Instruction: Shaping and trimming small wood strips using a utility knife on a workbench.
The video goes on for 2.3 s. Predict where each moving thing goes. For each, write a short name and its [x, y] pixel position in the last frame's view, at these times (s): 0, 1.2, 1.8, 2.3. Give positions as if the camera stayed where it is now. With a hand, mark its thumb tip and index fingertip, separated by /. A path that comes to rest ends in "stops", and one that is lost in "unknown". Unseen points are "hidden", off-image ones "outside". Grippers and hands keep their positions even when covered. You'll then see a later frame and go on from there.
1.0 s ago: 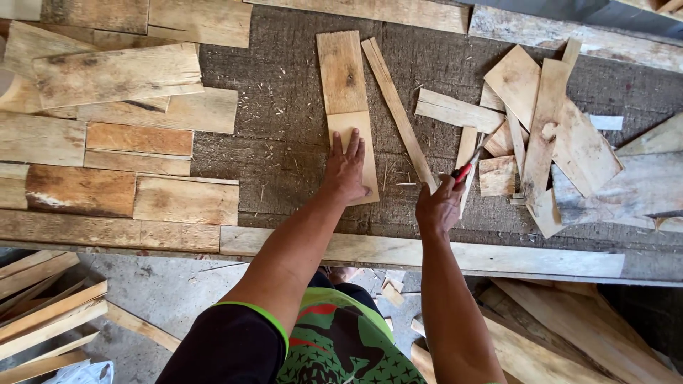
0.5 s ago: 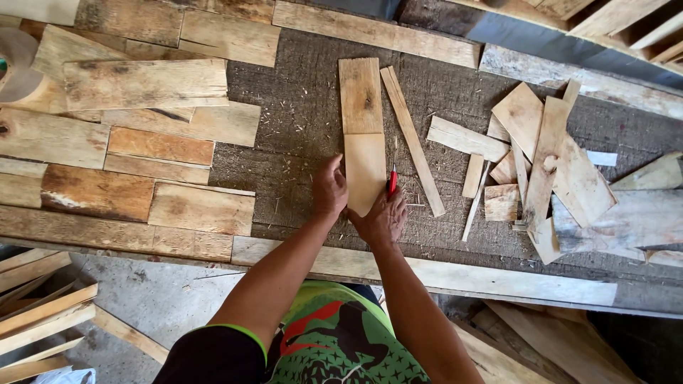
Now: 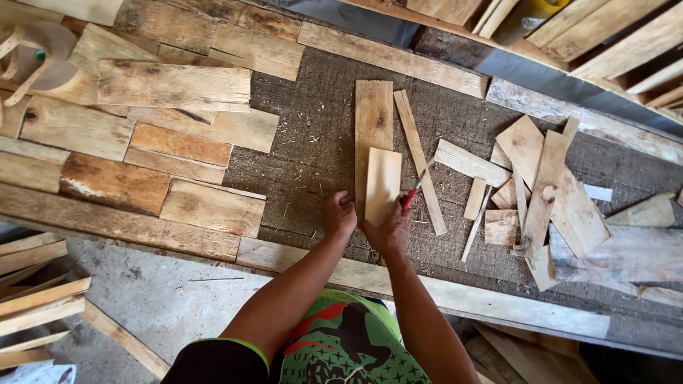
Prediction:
red utility knife: [412, 195] [411, 213] [370, 194] [409, 187]
small pale rectangular wood piece: [383, 185] [390, 190] [344, 199] [356, 200]
long wide wood slat with dark knot: [372, 142] [296, 141] [89, 99] [92, 91]
left hand: [350, 203]/[347, 192] [306, 203]/[302, 195] [176, 133]/[171, 133] [159, 121]/[150, 115]
right hand: [357, 223]/[403, 197] [376, 237]/[394, 211] [361, 242]/[368, 193] [392, 205]/[405, 186]

